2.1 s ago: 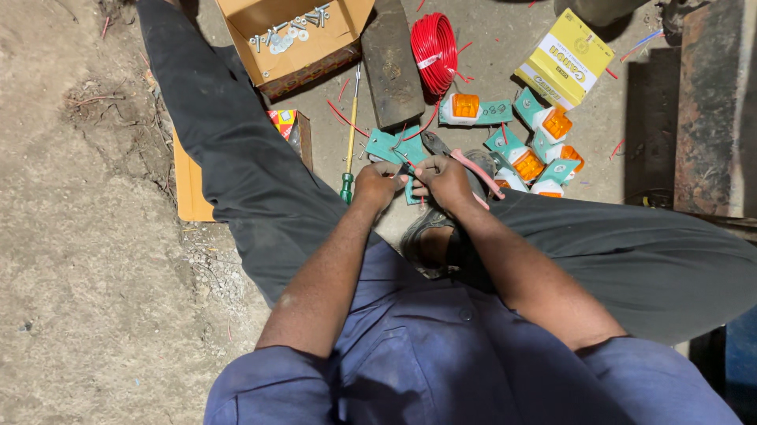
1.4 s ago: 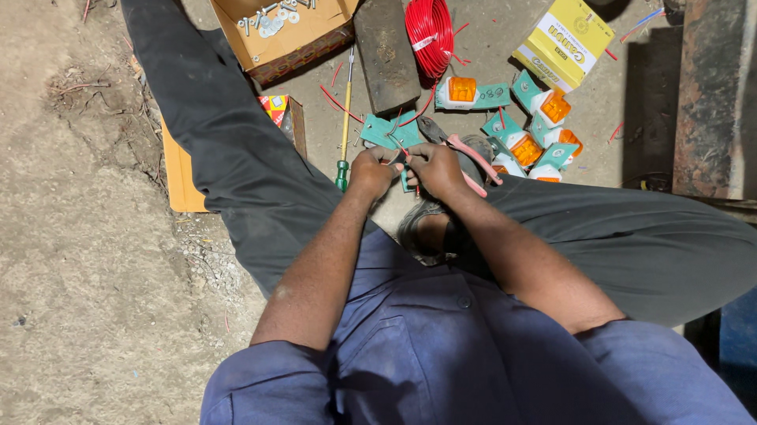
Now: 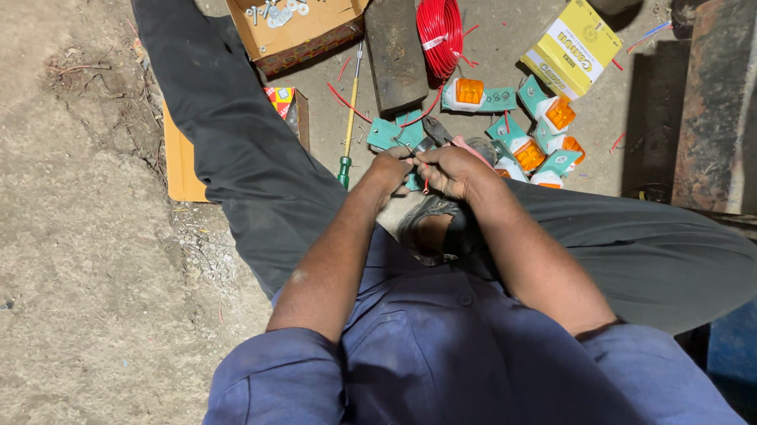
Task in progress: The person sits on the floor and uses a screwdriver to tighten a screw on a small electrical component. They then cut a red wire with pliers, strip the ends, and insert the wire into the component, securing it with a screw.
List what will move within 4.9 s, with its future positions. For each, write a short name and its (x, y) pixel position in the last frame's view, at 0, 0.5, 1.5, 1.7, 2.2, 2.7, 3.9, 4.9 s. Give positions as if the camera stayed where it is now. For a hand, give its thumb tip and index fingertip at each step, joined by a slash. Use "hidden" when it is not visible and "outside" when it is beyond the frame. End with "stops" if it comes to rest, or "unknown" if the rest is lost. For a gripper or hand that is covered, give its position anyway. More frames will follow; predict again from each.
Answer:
black electrical tape roll: (405, 162) (410, 168) (409, 157) (411, 156) (416, 150) (410, 159) (418, 137) (411, 165)
short red wire: (426, 182) (429, 187) (428, 187) (432, 187) (434, 190) (437, 193) hidden hidden
left hand: (416, 156)/(420, 153) (411, 145)/(418, 149) (413, 154)/(421, 145) (420, 150)/(416, 158) (417, 130)/(425, 140) (405, 145)/(410, 141) (414, 125)/(407, 138) (423, 138)/(424, 149)
right hand: (410, 147)/(406, 154) (417, 146)/(422, 156) (414, 145)/(411, 154) (413, 144)/(414, 155) (427, 156)/(429, 155) (411, 145)/(416, 156) (413, 150)/(416, 148) (415, 140)/(423, 145)

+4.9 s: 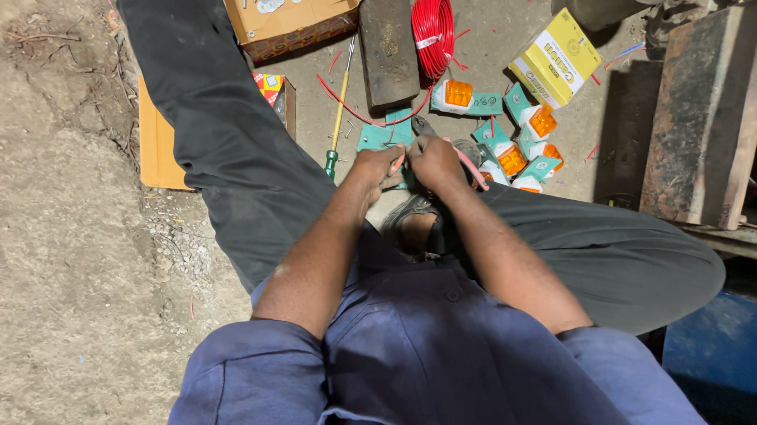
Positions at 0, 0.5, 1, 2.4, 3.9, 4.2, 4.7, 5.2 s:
black electrical tape roll: (396, 164) (398, 147) (394, 151) (377, 172) hidden hidden hidden (328, 148)
orange lamp on teal strip: (381, 137) (381, 137) (381, 137) (381, 137) (381, 137) (381, 137) (381, 137) (394, 151)
short red wire: hidden hidden hidden hidden (383, 196) (388, 196) (397, 196) (409, 179)
left hand: (409, 138)/(410, 149) (404, 124)/(403, 144) (397, 128)/(402, 142) (397, 161)/(382, 175) (396, 162)/(383, 173) (403, 173)/(396, 172) (348, 133)/(325, 123) (370, 157)/(381, 130)
right hand: (402, 139)/(410, 145) (388, 154)/(391, 148) (394, 154)/(398, 154) (384, 147)/(387, 150) (370, 155)/(370, 158) (382, 158)/(384, 164) (380, 161)/(379, 164) (394, 141)/(390, 149)

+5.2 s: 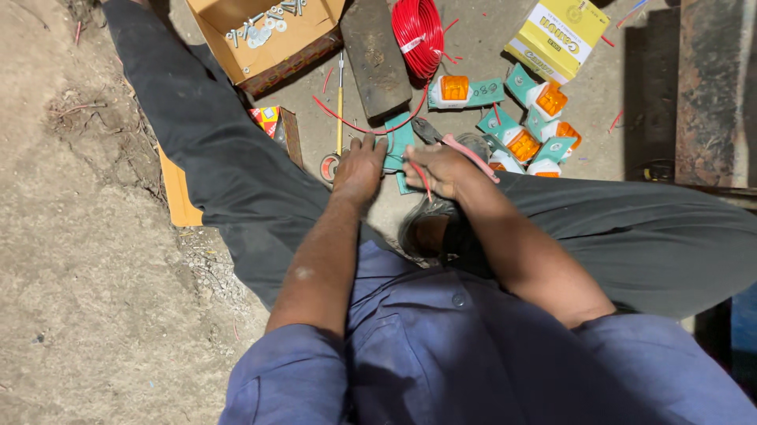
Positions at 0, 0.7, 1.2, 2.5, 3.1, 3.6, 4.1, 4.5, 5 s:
orange lamp on teal strip: (393, 158) (389, 177) (377, 170) stops
left hand: (380, 162)/(387, 134) (377, 160)/(365, 165) (284, 35)/(290, 29) (309, 53)/(293, 55) (297, 48)/(291, 49) (289, 48)/(289, 51) (300, 49)/(290, 50) (326, 52)/(320, 57) (281, 38)/(284, 32)
right hand: (401, 143)/(399, 151) (435, 127)/(430, 127) (409, 154)/(407, 148) (402, 173)/(398, 168) (403, 170)/(398, 166) (404, 171)/(398, 168) (403, 169)/(398, 168) (405, 147)/(398, 145) (406, 142)/(399, 154)

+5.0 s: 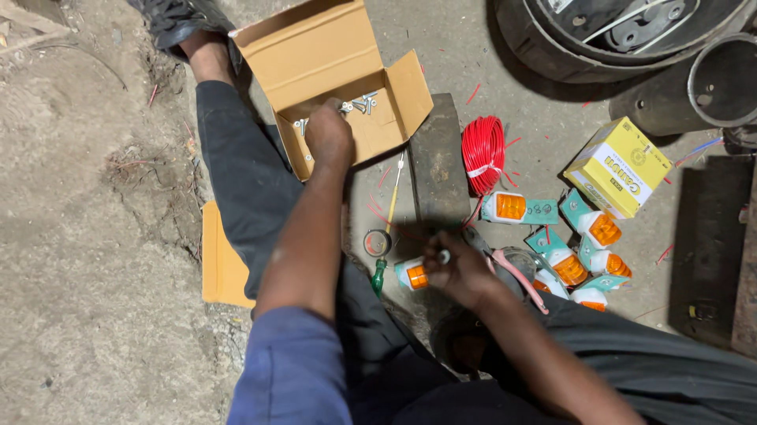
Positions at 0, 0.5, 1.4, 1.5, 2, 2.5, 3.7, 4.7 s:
orange lamp on teal strip: (418, 275) (418, 275) (418, 275) (418, 275) hidden hidden (430, 231) (447, 281)
silver bolt: hidden hidden hidden hidden hidden (454, 268) hidden (442, 233)
silver washer: (444, 256) hidden hidden hidden (459, 256) hidden hidden hidden
small silver nut: hidden hidden hidden hidden hidden (468, 284) (487, 249) hidden
left hand: (339, 111)/(342, 106) (335, 113)/(336, 112) (351, 108)/(348, 107) (349, 105)/(347, 105) (464, 264)/(460, 244) (454, 276)/(452, 266) (411, 235)/(412, 216) (444, 243)/(441, 231)
right hand: (444, 229)/(435, 239) (436, 252)/(437, 249) (425, 247)/(416, 237) (429, 248)/(420, 238) (466, 233)/(455, 231) (468, 260)/(452, 252) (489, 230)/(489, 216) (455, 250)/(445, 229)

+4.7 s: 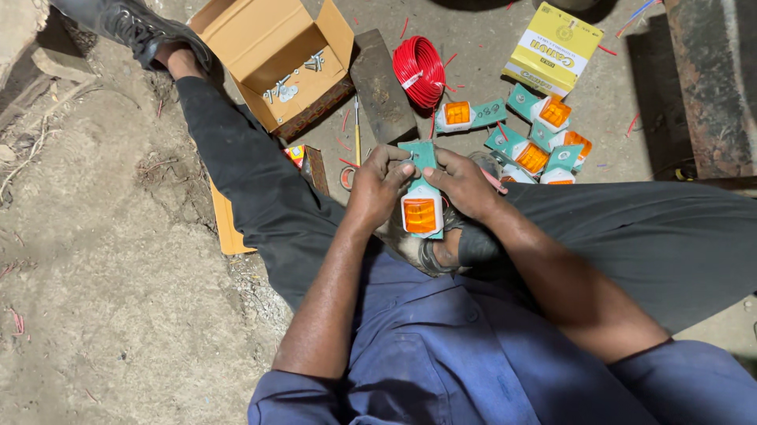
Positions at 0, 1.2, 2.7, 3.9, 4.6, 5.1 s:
orange lamp on teal strip: (421, 198) (416, 215) (396, 200) (407, 194) stops
short red wire: hidden hidden (427, 162) (438, 193) (428, 202) (421, 202)
silver bolt: (409, 158) hidden (391, 164) (406, 161) stops
left hand: (412, 166)/(408, 158) (407, 170)/(394, 153) (411, 181)/(405, 154) (419, 169)/(414, 158) (417, 169)/(411, 162) (417, 177)/(420, 168)
right hand: (425, 172)/(416, 158) (416, 189)/(411, 178) (465, 130)/(452, 125) (426, 171)/(425, 167) (425, 186)/(419, 178) (446, 160)/(441, 151)

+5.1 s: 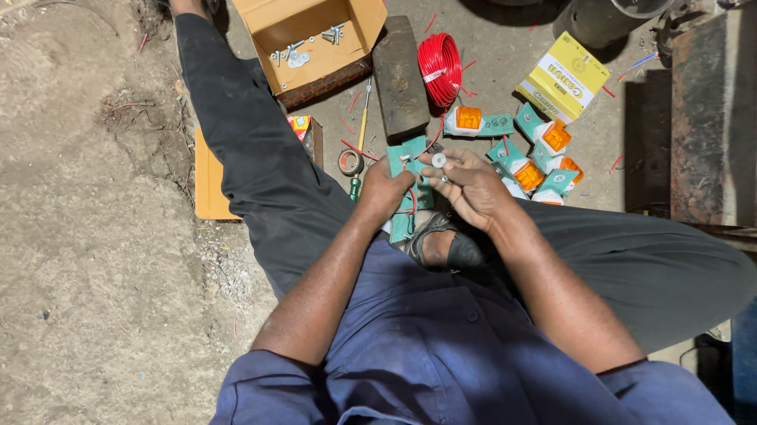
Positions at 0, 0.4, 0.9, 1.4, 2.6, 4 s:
orange lamp on teal strip: (402, 194) (411, 192) (410, 193) (418, 187) stops
silver bolt: (405, 158) (418, 168) (420, 169) (428, 171) stops
silver washer: (439, 161) (428, 166) (421, 170) (427, 171) stops
small silver nut: (445, 179) (441, 177) (436, 174) (431, 171) stops
left hand: (413, 176)/(417, 167) (420, 184)/(424, 170) (424, 186)/(425, 171) (433, 184)/(426, 169) (429, 185)/(416, 162) (418, 194)/(411, 171)
right hand: (445, 165)/(441, 155) (435, 165)/(433, 160) (430, 169)/(432, 162) (430, 177)/(433, 167) (434, 179)/(432, 165) (419, 193)/(439, 190)

